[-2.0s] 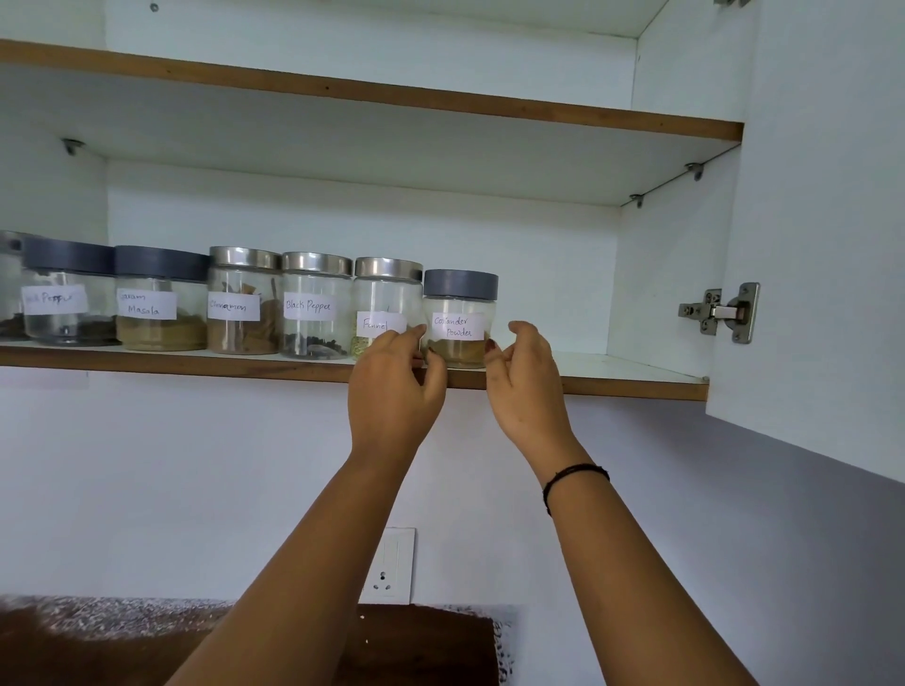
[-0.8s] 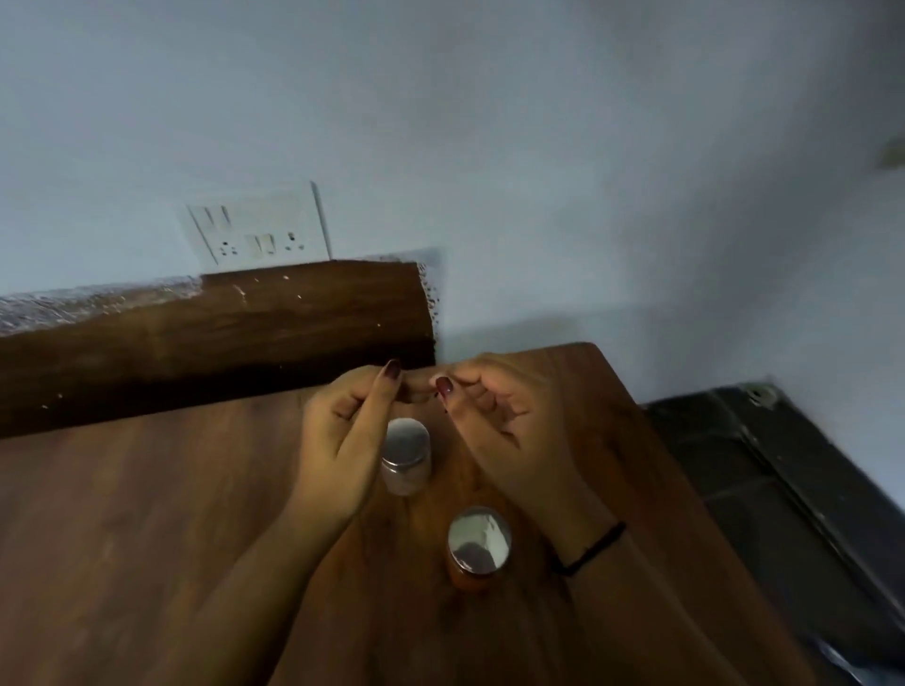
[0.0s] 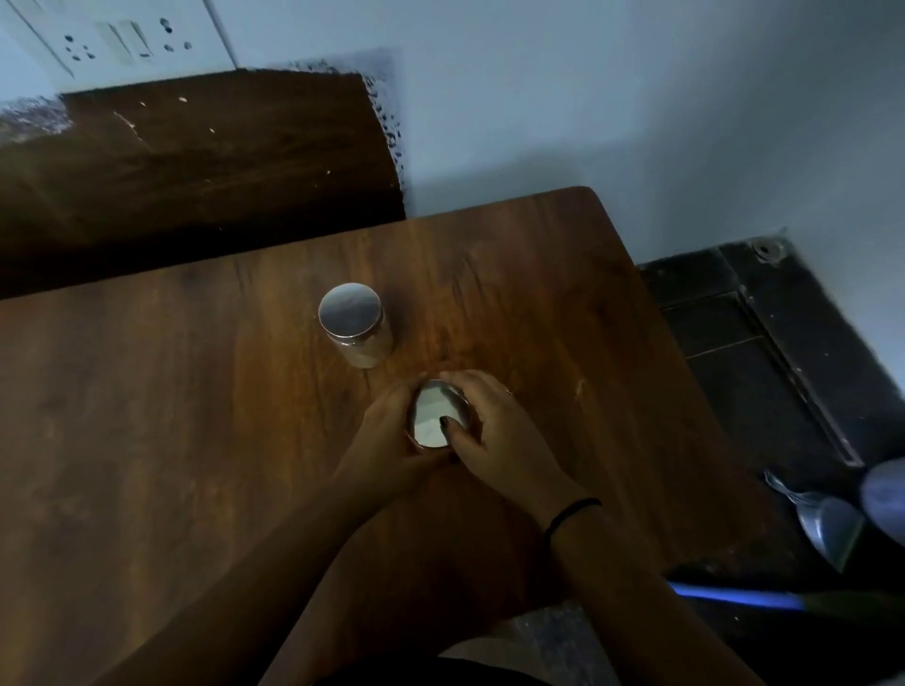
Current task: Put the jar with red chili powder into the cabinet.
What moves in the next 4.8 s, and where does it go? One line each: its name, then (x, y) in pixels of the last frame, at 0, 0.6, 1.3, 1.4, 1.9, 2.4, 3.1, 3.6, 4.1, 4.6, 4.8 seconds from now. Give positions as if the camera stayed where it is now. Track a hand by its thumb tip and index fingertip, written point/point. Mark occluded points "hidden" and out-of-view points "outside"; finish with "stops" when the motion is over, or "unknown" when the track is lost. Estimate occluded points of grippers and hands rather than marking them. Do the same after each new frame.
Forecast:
red chili powder jar with steel lid: (438, 421) (411, 427) (327, 406) (304, 403) (125, 343) outside outside outside outside outside outside
left hand: (457, 445)/(435, 378) (408, 428)/(389, 386) (314, 376)/(308, 332) (286, 368)/(280, 331) outside/(102, 263) outside/(64, 276) outside outside outside outside outside
right hand: (444, 415)/(441, 369) (463, 411)/(455, 376) (326, 454)/(354, 349) (303, 453)/(340, 348) (140, 417)/(209, 296) outside/(27, 264) outside outside outside outside outside

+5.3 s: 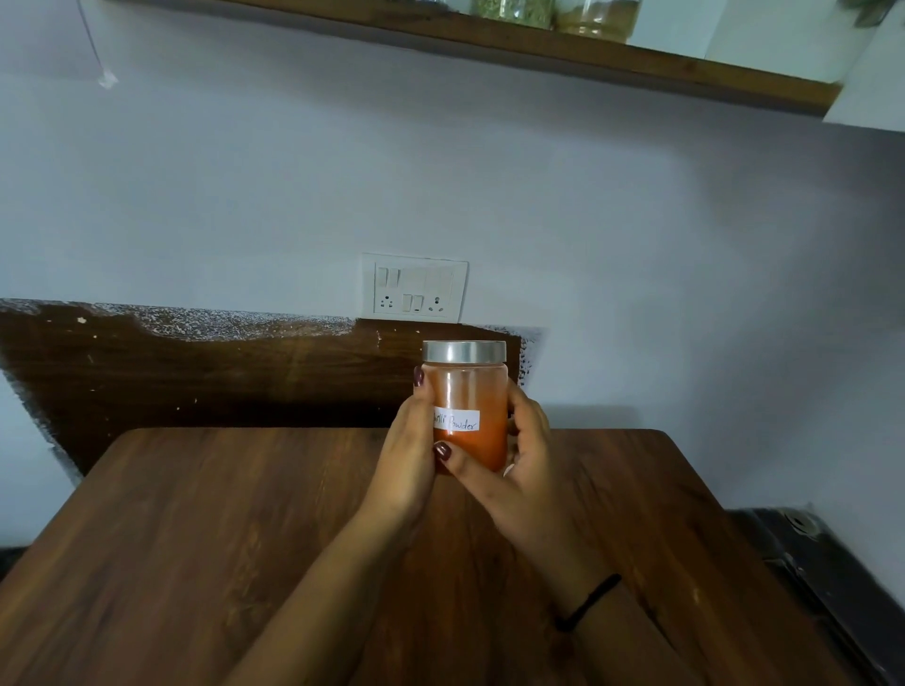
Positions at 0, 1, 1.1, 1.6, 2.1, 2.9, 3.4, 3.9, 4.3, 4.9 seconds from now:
red chili powder jar with steel lid: (465, 407) (523, 408) (532, 405) (582, 368) (633, 316) (749, 98) (754, 2) outside outside outside
left hand: (427, 373)/(457, 375) (493, 378)/(518, 380) (503, 377)/(523, 376) (554, 339)/(575, 346) (622, 277)/(627, 291) (763, 118)/(724, 67) (773, 19)/outside outside (710, 19)/outside (687, 32)/(655, 11)
right hand: (443, 448)/(493, 374) (524, 430)/(542, 389) (539, 424)/(551, 385) (595, 383)/(600, 351) (652, 336)/(659, 295) (796, 123)/(825, 78) (801, 25)/outside (773, 7)/outside (727, 10)/outside (725, 12)/outside

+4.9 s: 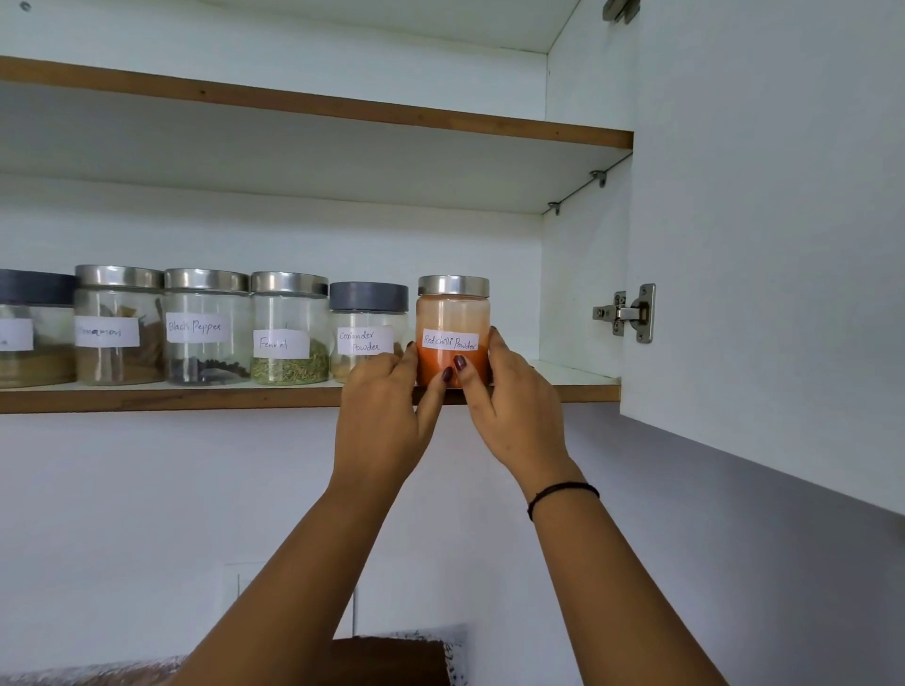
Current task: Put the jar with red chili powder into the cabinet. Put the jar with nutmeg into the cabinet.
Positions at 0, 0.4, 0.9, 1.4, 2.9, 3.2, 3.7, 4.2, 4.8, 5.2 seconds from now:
left hand: (437, 371)/(416, 353) (440, 370)/(413, 349) (447, 371)/(409, 346) (440, 370)/(404, 343) (441, 543)/(462, 522) (423, 678)/(450, 662) outside outside outside outside
right hand: (460, 357)/(488, 322) (467, 362)/(489, 350) (464, 370)/(480, 350) (458, 374)/(474, 351) (474, 577)/(459, 576) outside outside outside outside outside

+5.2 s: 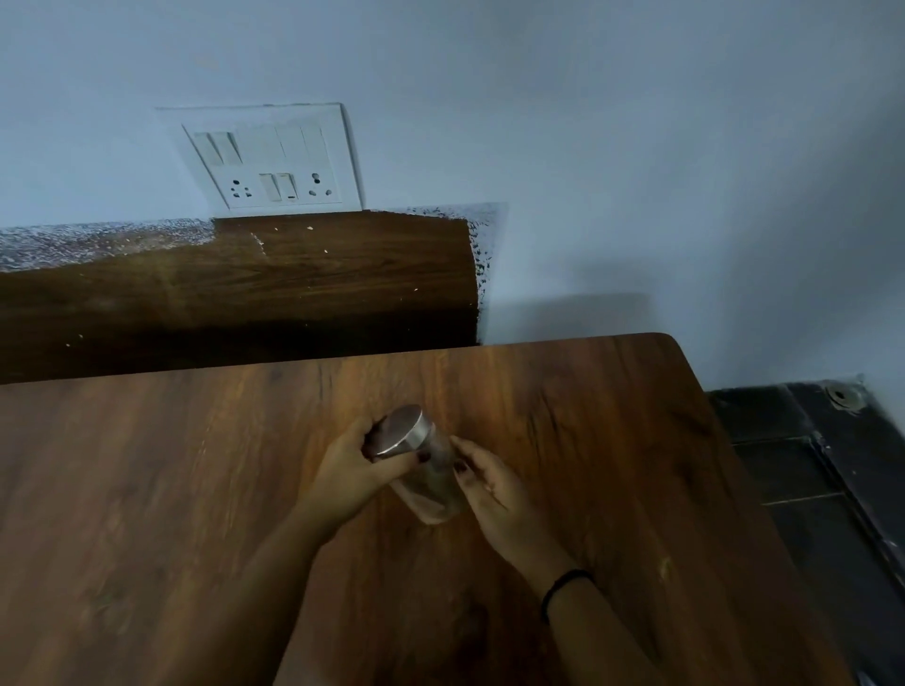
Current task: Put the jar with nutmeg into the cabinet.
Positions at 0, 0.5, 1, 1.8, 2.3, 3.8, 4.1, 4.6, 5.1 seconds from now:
steel-lidded clear jar labelled Cinnamon: (419, 464) (362, 502) (249, 544) outside outside outside outside hidden hidden
left hand: (421, 457)/(400, 425) (340, 500)/(354, 408) (68, 449)/(283, 411) outside/(129, 428) outside/(64, 433) outside/(50, 397) outside unknown

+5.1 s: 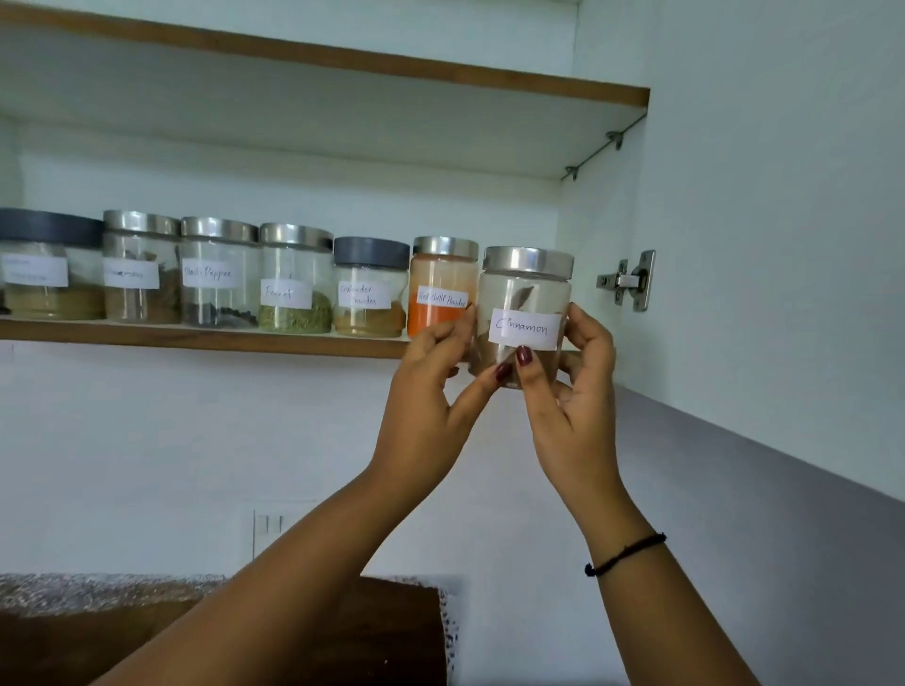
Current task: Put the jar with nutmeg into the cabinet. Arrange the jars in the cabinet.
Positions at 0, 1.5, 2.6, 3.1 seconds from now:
steel-lidded clear jar labelled Cinnamon: (520, 317) (507, 292) stops
left hand: (500, 364)/(477, 304) (490, 333)/(470, 293) (488, 341)/(476, 308) (373, 321)/(375, 294)
right hand: (525, 352)/(564, 307) (513, 333)/(538, 300) (511, 327)/(550, 283) (497, 320)/(515, 294)

